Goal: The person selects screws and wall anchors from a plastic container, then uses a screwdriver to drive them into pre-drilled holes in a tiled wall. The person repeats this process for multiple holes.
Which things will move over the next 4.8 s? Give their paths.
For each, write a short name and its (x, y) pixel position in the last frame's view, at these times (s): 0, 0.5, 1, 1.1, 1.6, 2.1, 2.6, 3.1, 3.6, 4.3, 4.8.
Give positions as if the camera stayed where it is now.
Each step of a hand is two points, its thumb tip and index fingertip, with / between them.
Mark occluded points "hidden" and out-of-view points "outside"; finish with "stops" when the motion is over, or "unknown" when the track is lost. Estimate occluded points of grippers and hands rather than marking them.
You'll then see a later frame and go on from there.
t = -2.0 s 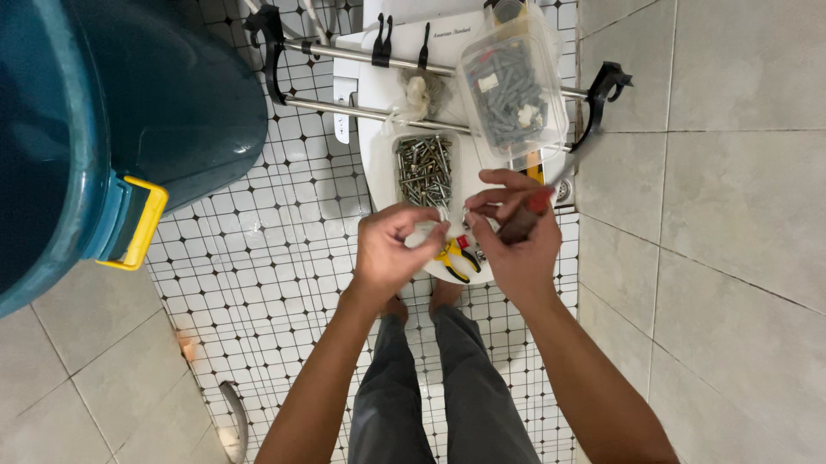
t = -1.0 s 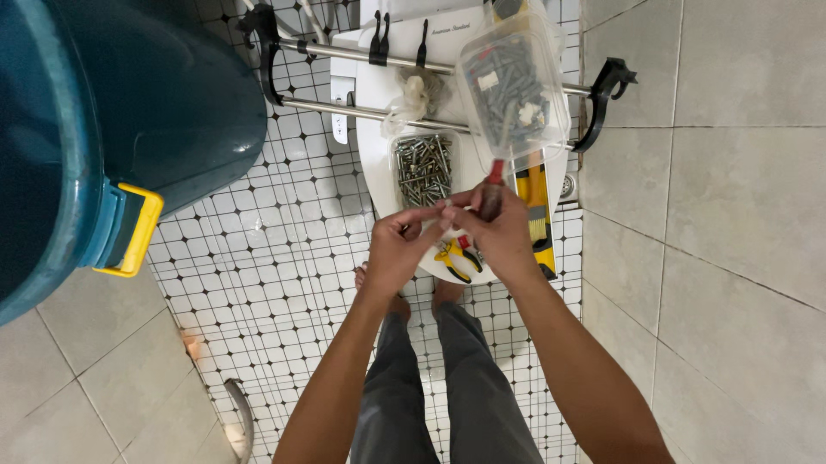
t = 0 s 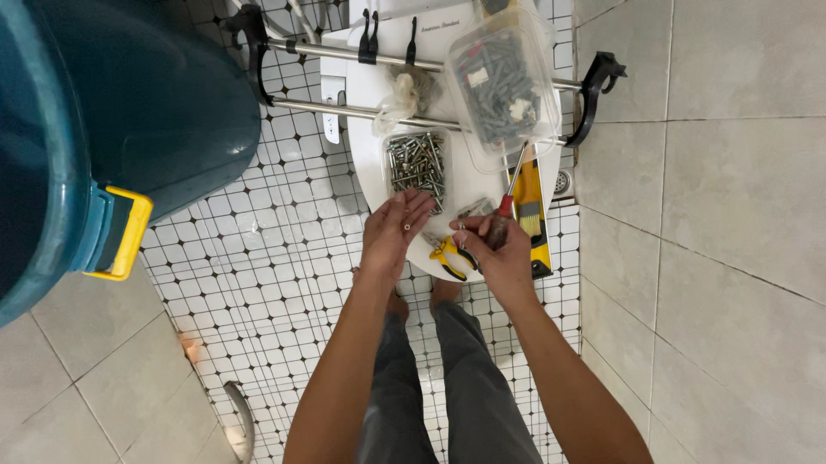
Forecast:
screwdriver with red collar and clear handle: (506, 206) (506, 205) (514, 198) (537, 201) (521, 267) (550, 265) (563, 259) (573, 255) (560, 276) outside outside
metal screw: (461, 227) (461, 228) (457, 228) hidden hidden hidden (516, 275) (526, 275) (507, 310) outside outside
left hand: (401, 183)/(420, 182) (412, 183)/(406, 167) (427, 206)/(444, 184) (430, 214)/(447, 193) (447, 227)/(468, 217) (444, 226)/(466, 210) (463, 212)/(480, 192) (465, 198)/(484, 181) (481, 259)/(497, 253) outside outside
right hand: (458, 228)/(479, 229) (454, 225)/(478, 226) (457, 219)/(484, 218) (480, 218)/(506, 218) (489, 288)/(503, 280) (505, 273)/(522, 267) (521, 265)/(538, 260) (526, 259)/(547, 254) (506, 290)/(528, 285) outside outside

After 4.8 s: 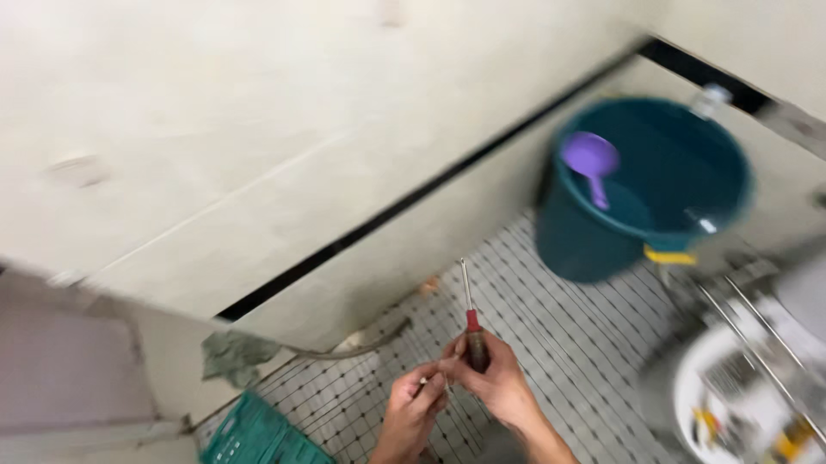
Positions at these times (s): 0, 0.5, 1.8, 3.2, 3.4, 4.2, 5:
screwdriver with red collar and clear handle: (472, 321) (259, 274) (115, 242) (112, 236) (91, 233) (138, 234) (132, 231)
metal screw: (423, 383) (213, 246) (109, 174) (112, 174) (109, 173) (119, 174) (113, 175)
left hand: (437, 374)/(448, 373) (195, 243)/(207, 235) (103, 183)/(126, 176) (106, 183)/(128, 175) (102, 183)/(125, 177) (117, 187)/(141, 185) (110, 184)/(128, 185)
right hand: (446, 364)/(451, 352) (283, 297)/(282, 269) (127, 280)/(112, 250) (116, 277)/(117, 252) (103, 272)/(86, 250) (125, 268)/(158, 247) (132, 276)/(139, 237)

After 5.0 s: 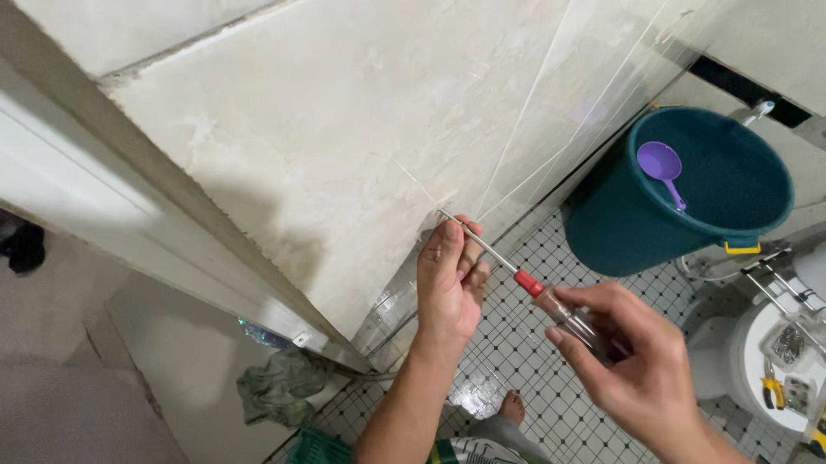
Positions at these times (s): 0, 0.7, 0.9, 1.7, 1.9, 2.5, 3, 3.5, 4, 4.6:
left hand: (447, 225)/(464, 225) (445, 230)/(463, 225) (445, 235)/(463, 227) (444, 233)/(462, 222) (445, 234)/(461, 226) (444, 230)/(462, 224) (444, 229)/(462, 223) (443, 223)/(462, 219) (468, 248)/(493, 249) (467, 240)/(485, 246)
right hand: (556, 338)/(568, 291) (551, 338)/(556, 293) (572, 327)/(561, 287) (554, 334)/(552, 299) (546, 339)/(549, 302) (549, 330)/(545, 285) (538, 338)/(548, 299) (541, 342)/(548, 296) (557, 341)/(567, 297) (550, 352)/(549, 300)

